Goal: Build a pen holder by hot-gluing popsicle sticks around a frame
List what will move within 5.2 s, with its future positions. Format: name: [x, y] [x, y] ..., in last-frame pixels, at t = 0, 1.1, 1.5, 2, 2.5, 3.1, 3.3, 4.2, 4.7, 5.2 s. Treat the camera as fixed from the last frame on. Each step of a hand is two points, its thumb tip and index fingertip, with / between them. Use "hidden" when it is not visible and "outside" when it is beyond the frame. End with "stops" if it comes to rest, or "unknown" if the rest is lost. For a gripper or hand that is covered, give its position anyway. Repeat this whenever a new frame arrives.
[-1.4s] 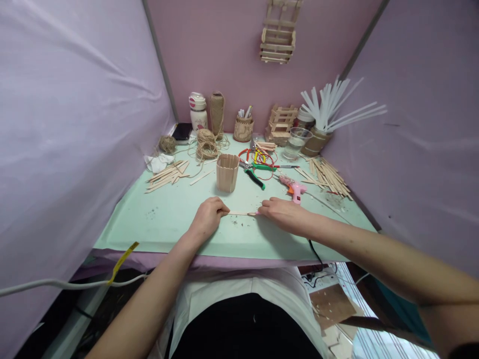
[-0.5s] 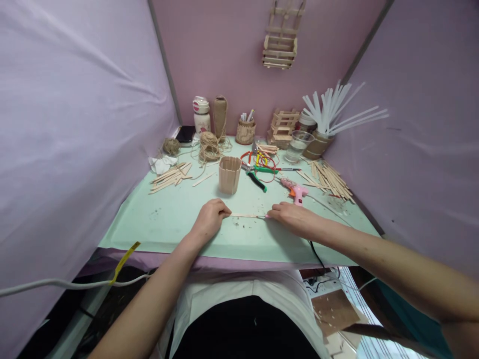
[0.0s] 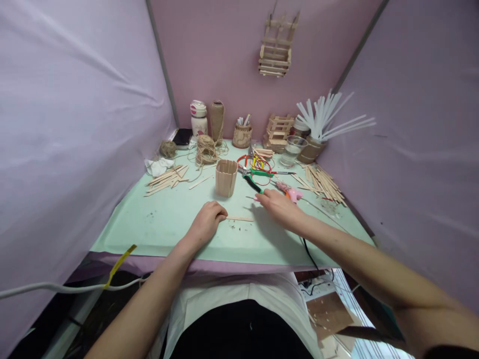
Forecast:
wooden popsicle stick: [238, 218] [227, 203] [228, 209] [230, 210] [223, 204] [222, 205] [220, 206] [222, 203] stops
pink craft knife: [263, 202] [252, 203] [252, 203] [252, 203] [252, 203] [252, 203] [251, 203] [225, 197] [225, 197] [226, 193]
left hand: [224, 213]/[227, 218] [231, 204]/[227, 208] [232, 208]/[228, 211] [233, 207]/[230, 211] [225, 200]/[222, 205] [225, 202]/[227, 203] [221, 200]/[222, 202] [222, 202]/[226, 202] stops
right hand: [263, 203]/[259, 202] [229, 208]/[232, 212] [228, 212]/[231, 217] [228, 211]/[229, 217] [232, 216]/[232, 216] [252, 194]/[244, 187] [253, 203]/[251, 203] [236, 199]/[227, 190] [235, 200]/[225, 192] [239, 204]/[230, 192]

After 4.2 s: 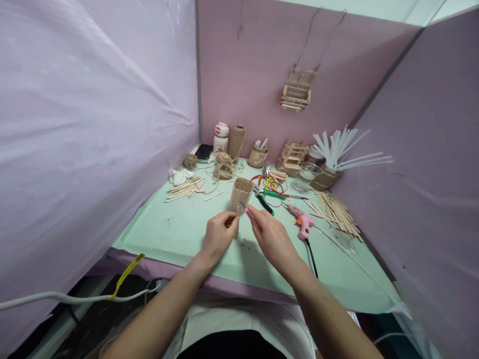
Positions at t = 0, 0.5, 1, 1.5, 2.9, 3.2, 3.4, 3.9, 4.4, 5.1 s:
wooden popsicle stick: [237, 219] [238, 218] [236, 218] [236, 217] [239, 219] [239, 222] [238, 221] [237, 221] [241, 219] [226, 206]
left hand: [237, 218]/[240, 219] [239, 218]/[241, 219] [240, 217]/[243, 218] [240, 213]/[243, 215] [241, 216]/[245, 219] [233, 209]/[239, 209] [235, 203]/[239, 206] [237, 205]/[239, 210] [237, 210]/[242, 206] [222, 211]/[227, 212]
right hand: [252, 218]/[244, 207] [251, 219]/[242, 209] [254, 222]/[247, 209] [256, 228]/[246, 215] [261, 232]/[249, 225] [258, 226]/[247, 221] [258, 225]/[247, 221] [260, 227]/[248, 223] [261, 223]/[251, 222] [258, 212]/[252, 208]

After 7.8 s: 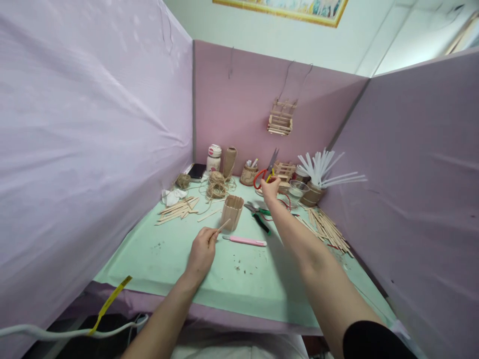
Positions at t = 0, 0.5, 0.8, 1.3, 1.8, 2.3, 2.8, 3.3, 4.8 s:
wooden popsicle stick: [219, 229] [238, 247] [243, 251] [238, 239] [236, 232] [239, 233] stops
red and yellow scissors: [269, 173] [281, 226] [268, 245] [267, 246] [270, 286] stops
left hand: [216, 233]/[222, 234] [237, 246]/[235, 248] [238, 244]/[237, 244] [246, 246]/[245, 249] [243, 236]/[241, 242] [247, 239]/[244, 245] [247, 240]/[244, 245] [246, 241]/[244, 246] [249, 244]/[247, 247]
right hand: [262, 179]/[270, 176] [270, 236]/[279, 230] [254, 255]/[266, 249] [246, 249]/[257, 248] [265, 294]/[269, 305] [263, 294]/[267, 306] [263, 293]/[265, 307] [262, 293]/[263, 306] [262, 294]/[275, 310]

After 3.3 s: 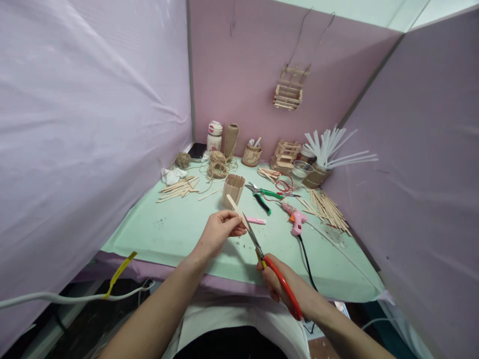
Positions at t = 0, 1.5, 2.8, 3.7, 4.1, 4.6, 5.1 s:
right hand: [259, 264]/[260, 275] [259, 265]/[271, 278] [257, 266]/[267, 280] [258, 263]/[270, 281] [256, 264]/[268, 280] stops

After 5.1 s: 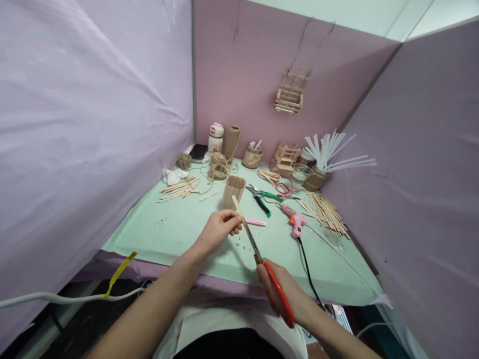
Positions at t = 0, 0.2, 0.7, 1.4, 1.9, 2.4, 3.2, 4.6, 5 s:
red and yellow scissors: [263, 261] [261, 260] [262, 260] [265, 259] [260, 253] [261, 253] [275, 231] [268, 229] [270, 259]
left hand: [245, 218]/[244, 224] [243, 218]/[242, 223] [244, 218]/[244, 223] [240, 201]/[235, 211] [232, 202]/[228, 210] [233, 203]/[229, 210] [232, 200]/[230, 209] [239, 215]/[236, 219] [233, 208]/[234, 211]
right hand: [253, 263]/[265, 280] [253, 261]/[262, 282] [253, 262]/[262, 279] [256, 262]/[269, 277] [252, 257]/[266, 271] [253, 257]/[268, 271] [258, 236]/[265, 240] [263, 232]/[264, 244] [263, 266]/[277, 278]

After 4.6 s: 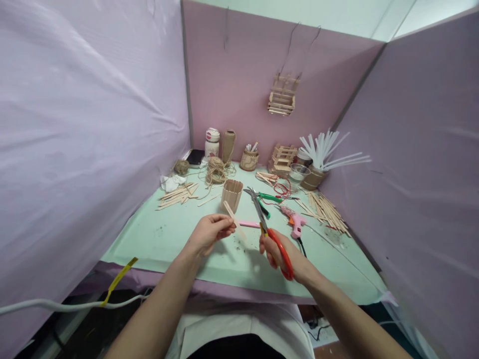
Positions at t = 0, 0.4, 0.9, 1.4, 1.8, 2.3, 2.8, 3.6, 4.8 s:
red and yellow scissors: [266, 231] [270, 261] [263, 260] stops
right hand: [261, 235]/[263, 247] [263, 269]/[277, 281] [256, 266]/[270, 279] [257, 265]/[269, 278] [255, 264]/[269, 276] [256, 260]/[272, 276] [258, 261]/[273, 275] [258, 263]/[271, 279] [256, 265]/[270, 276]

